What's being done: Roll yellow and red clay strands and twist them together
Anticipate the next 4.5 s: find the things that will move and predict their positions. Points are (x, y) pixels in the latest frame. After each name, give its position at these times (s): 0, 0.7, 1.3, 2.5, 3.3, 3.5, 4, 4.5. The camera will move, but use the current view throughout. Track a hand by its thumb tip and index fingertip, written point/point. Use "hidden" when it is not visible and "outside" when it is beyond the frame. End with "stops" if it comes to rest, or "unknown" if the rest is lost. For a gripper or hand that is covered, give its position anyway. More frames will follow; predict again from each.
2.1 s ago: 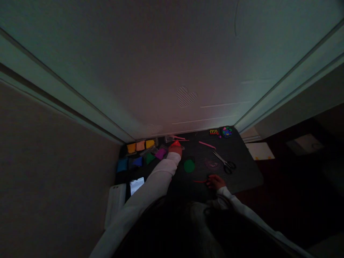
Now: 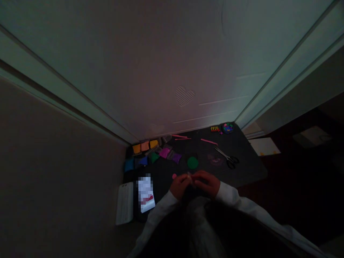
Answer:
left hand: (191, 178)/(194, 182) (192, 177)/(193, 185) (194, 180)/(194, 186) (189, 176)/(191, 181) (192, 175)/(190, 170) (190, 174)/(193, 174) (192, 176)/(191, 171) (195, 179)/(195, 180)
right hand: (198, 183)/(192, 177) (196, 185)/(191, 180) (196, 184)/(192, 179) (197, 192)/(197, 174) (194, 188)/(194, 171) (194, 187)/(194, 171) (199, 178)/(196, 171) (198, 179)/(196, 180)

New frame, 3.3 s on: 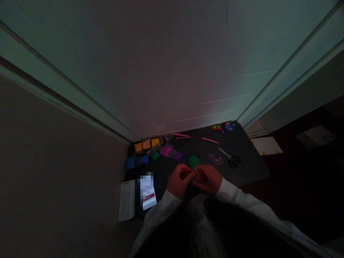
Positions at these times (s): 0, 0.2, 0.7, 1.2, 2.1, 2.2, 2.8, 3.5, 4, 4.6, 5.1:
bag of red clay: (197, 176) (197, 175) (198, 175) (197, 180) (197, 178) (197, 178) (195, 180) (180, 141) stops
bag of yellow clay: (155, 143) (155, 143) (155, 143) (155, 143) (155, 143) (155, 143) (155, 143) (155, 143) (157, 138) (155, 135) (190, 161)
left hand: (194, 174)/(192, 169) (192, 173)/(195, 172) (193, 175)/(193, 170) (196, 177)/(197, 178) (197, 175)/(197, 176) (197, 175)/(196, 176) (191, 177)/(188, 181) (166, 149)/(166, 149) (166, 142)/(162, 141) (156, 138)/(156, 139) (182, 165)/(183, 166)
right hand: (196, 186)/(195, 169) (195, 185)/(195, 169) (201, 176)/(198, 170) (199, 178)/(197, 178) (200, 176)/(199, 177) (201, 176)/(200, 176) (201, 175)/(200, 175) (209, 177)/(208, 176) (203, 178)/(200, 174) (211, 177)/(208, 174) (195, 165)/(192, 162)

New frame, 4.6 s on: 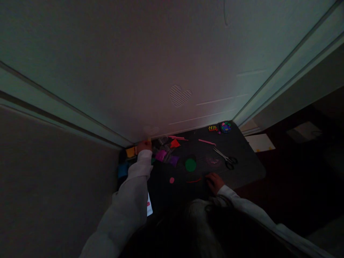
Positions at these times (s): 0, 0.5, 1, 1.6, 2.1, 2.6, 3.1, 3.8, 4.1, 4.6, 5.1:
bag of yellow clay: (147, 142) (186, 174) (191, 187) (192, 189) (188, 186) (185, 187) (187, 190) (186, 196) (187, 199) (185, 201) (168, 189)
left hand: (149, 143)/(149, 143) (177, 175)/(178, 174) (180, 182)/(182, 180) (182, 185)/(183, 182) (191, 186)/(191, 189) (191, 186)/(193, 191) (194, 191)/(195, 196) (186, 182)/(188, 180) (191, 185)/(191, 184) (191, 189)/(190, 189) (170, 180)/(171, 179)
right hand: (208, 181)/(205, 178) (192, 173)/(188, 169) (193, 183)/(191, 184) (195, 185)/(191, 186) (194, 186)/(194, 174) (194, 186)/(193, 188) (198, 179)/(199, 182) (199, 189)/(192, 180) (198, 194)/(191, 184) (194, 197)/(192, 194) (216, 174)/(217, 179)

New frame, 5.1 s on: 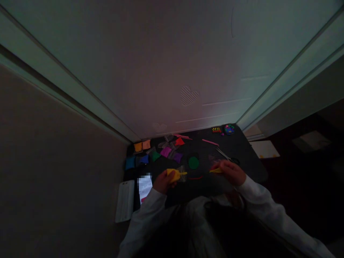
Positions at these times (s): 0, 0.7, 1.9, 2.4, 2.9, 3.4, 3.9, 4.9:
bag of yellow clay: (175, 175) (188, 177) (170, 175) (173, 175) (176, 175) (187, 176) (184, 175) (189, 178)
left hand: (175, 172)/(175, 171) (191, 175)/(191, 176) (170, 171)/(169, 172) unknown
right hand: (219, 166)/(219, 171) (196, 181)/(194, 177) (214, 166)/(215, 173) (215, 168)/(214, 165) (215, 164)/(213, 169) (199, 174)/(197, 173) (209, 166)/(207, 168) (199, 173)/(198, 172)

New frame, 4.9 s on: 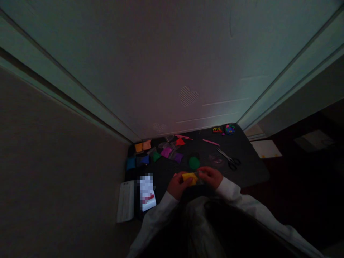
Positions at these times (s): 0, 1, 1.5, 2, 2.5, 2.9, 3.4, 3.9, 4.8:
bag of yellow clay: (190, 178) (189, 178) (187, 175) (154, 144) stops
small piece of yellow clay: hidden hidden hidden (213, 170) (213, 173) hidden hidden hidden (261, 149)
left hand: (192, 179)/(190, 175) (189, 178)/(188, 175) (186, 173)/(186, 172) (173, 155)/(172, 154) (193, 179)/(194, 175) (191, 179)/(193, 175) (189, 181)/(192, 176) (190, 179)/(190, 174) (129, 187)/(124, 169)
right hand: (200, 173)/(198, 172) (197, 179)/(198, 185) (199, 176)/(198, 181) (211, 170)/(211, 173) (211, 173)/(213, 173) (215, 169)/(216, 170) (218, 166)/(218, 167) unknown

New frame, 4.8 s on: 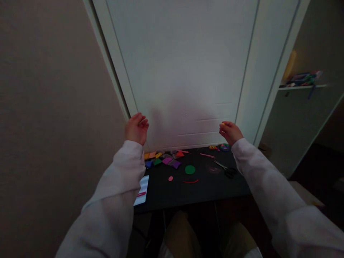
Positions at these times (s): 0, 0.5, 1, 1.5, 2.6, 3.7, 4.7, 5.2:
small piece of yellow clay: (223, 124) (202, 165) hidden hidden hidden hidden (205, 166) hidden
left hand: (144, 118)/(144, 115) (171, 175)/(170, 171) (173, 179)/(172, 173) (173, 178)/(172, 173) (174, 178)/(172, 174) (173, 178)/(171, 172) (172, 177)/(172, 172) (173, 174)/(174, 170)
right hand: (220, 127)/(222, 125) (200, 165)/(201, 165) (205, 163)/(204, 165) (206, 164)/(206, 163) (207, 164)/(207, 163) (208, 161)/(209, 165) (204, 166)/(204, 164) (203, 172)/(202, 168)

